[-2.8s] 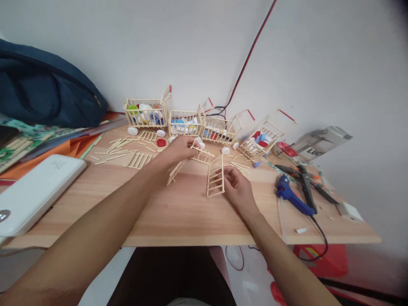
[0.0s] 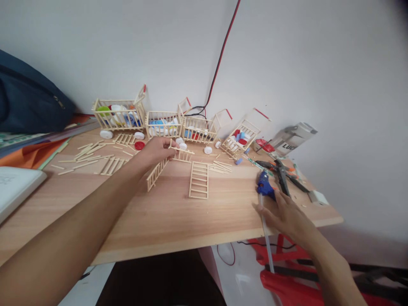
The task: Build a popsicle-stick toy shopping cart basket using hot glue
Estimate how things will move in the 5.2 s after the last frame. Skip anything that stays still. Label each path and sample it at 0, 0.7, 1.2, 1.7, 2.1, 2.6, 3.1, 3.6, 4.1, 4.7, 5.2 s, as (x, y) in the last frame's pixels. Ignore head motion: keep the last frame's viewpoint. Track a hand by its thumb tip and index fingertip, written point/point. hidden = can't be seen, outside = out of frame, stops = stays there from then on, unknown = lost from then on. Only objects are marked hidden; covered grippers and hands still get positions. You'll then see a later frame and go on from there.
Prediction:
blue hot glue gun: (266, 187) (264, 185) (248, 172) (228, 165) (225, 159) (220, 153) (216, 155) (213, 156) stops
right hand: (261, 205)/(272, 190) (269, 194)/(271, 192) (248, 184)/(244, 182) (229, 178)/(227, 176) (223, 171)/(223, 167) (221, 162)/(214, 164) (221, 161)/(213, 169) (218, 161)/(213, 171) (216, 161)/(213, 172) (215, 162)/(215, 173) (215, 162)/(216, 175)

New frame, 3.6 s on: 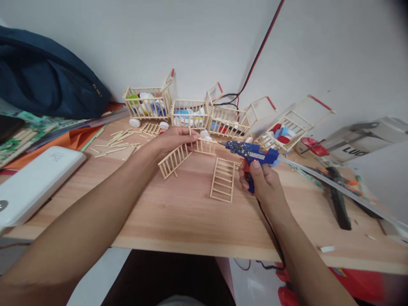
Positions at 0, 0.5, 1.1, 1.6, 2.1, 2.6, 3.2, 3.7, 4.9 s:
left hand: (200, 138)/(200, 138) (200, 138)/(200, 139) (199, 138)/(200, 138) (200, 138)/(200, 139) (200, 138)/(199, 138) (199, 138)/(200, 138) (195, 133)/(195, 131) stops
right hand: (252, 160)/(242, 171) (249, 160)/(243, 172) (248, 161)/(245, 174) (247, 161)/(247, 176) (247, 161)/(247, 176) (247, 162)/(248, 178) (248, 165)/(248, 180) (247, 165)/(250, 182) (245, 166)/(251, 184)

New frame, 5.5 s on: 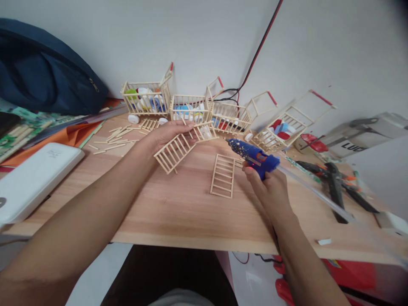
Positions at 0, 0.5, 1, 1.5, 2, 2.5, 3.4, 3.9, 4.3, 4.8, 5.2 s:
ladder-shaped wooden stick panel: (222, 176) (222, 176) (222, 176) (222, 176) (222, 176) (226, 171) (243, 176) (239, 175) (233, 177) (229, 176) (226, 176)
blue hot glue gun: (255, 157) (346, 154) (317, 180) (299, 182) (301, 186) stops
left hand: (194, 128)/(197, 126) (194, 129)/(198, 127) (196, 121)/(198, 118) (194, 121)/(196, 119) (196, 121)/(195, 121) (198, 122)/(196, 121) (203, 133)/(204, 135) (205, 135)/(206, 137) stops
right hand: (247, 166)/(246, 172) (292, 164)/(294, 147) (318, 191)/(319, 170) (307, 192)/(305, 175) (232, 169)/(237, 181) (234, 163)/(241, 170) (243, 147)/(233, 156) (240, 148)/(230, 156) (234, 150)/(227, 160) (231, 151)/(223, 160) (230, 152)/(222, 160)

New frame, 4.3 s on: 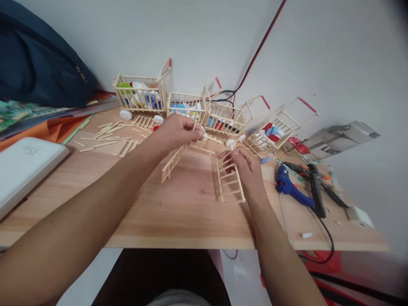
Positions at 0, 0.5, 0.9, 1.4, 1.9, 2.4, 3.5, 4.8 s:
L-shaped wooden stick frame: (184, 150) (184, 151) (184, 151) (185, 152) (185, 152) (185, 152) (188, 156) (185, 161)
ladder-shaped wooden stick panel: (230, 177) (227, 176) (224, 176) (222, 176) (222, 176) (221, 175) (216, 174) (220, 175)
left hand: (203, 136)/(203, 136) (206, 135)/(204, 138) (205, 136)/(204, 139) (206, 137)/(204, 140) (204, 137)/(204, 140) (205, 137)/(204, 140) (204, 138)/(205, 142) (204, 146)/(203, 146)
right hand: (232, 151)/(224, 160) (228, 152)/(220, 160) (228, 153)/(219, 160) (227, 154)/(218, 160) (227, 153)/(218, 161) (226, 153)/(218, 161) stops

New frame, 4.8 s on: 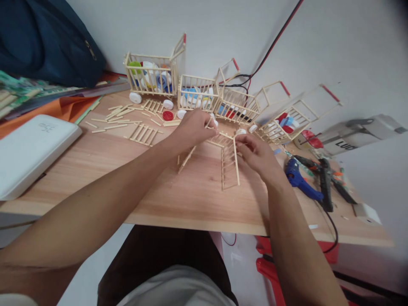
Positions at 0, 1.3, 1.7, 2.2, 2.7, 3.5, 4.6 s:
L-shaped wooden stick frame: (194, 148) (198, 138) (197, 137) (198, 138) (198, 137) hidden hidden
left hand: (215, 133)/(214, 133) (219, 154)/(221, 158) (220, 152)/(219, 156) (216, 154)/(218, 154) (215, 155)/(217, 155) (233, 129)/(227, 137) (227, 131)/(224, 139)
right hand: (236, 144)/(232, 143) (236, 150)/(232, 152) (245, 165)/(235, 163) (223, 187)/(227, 176) (224, 185)/(226, 179) (241, 148)/(237, 155) (233, 144)/(233, 152)

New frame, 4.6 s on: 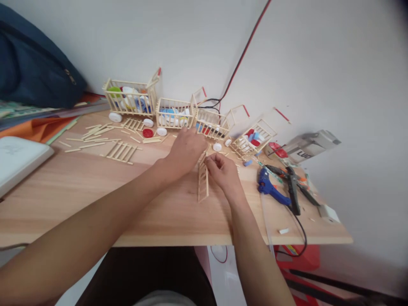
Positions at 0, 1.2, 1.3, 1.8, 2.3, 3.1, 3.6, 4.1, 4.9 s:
left hand: (202, 147)/(200, 154) (203, 147)/(200, 154) (203, 147)/(200, 153) (203, 147)/(200, 152) (198, 136)/(200, 139) (163, 137)/(166, 145) (166, 136)/(170, 142) (172, 138)/(175, 144) (180, 144)/(176, 154)
right hand: (207, 158)/(208, 166) (206, 156)/(207, 166) (207, 155)/(208, 165) (211, 162)/(208, 161) (214, 164)/(211, 161) (224, 145)/(220, 143) (211, 160)/(207, 158) (206, 163)/(205, 165) (206, 163)/(206, 168)

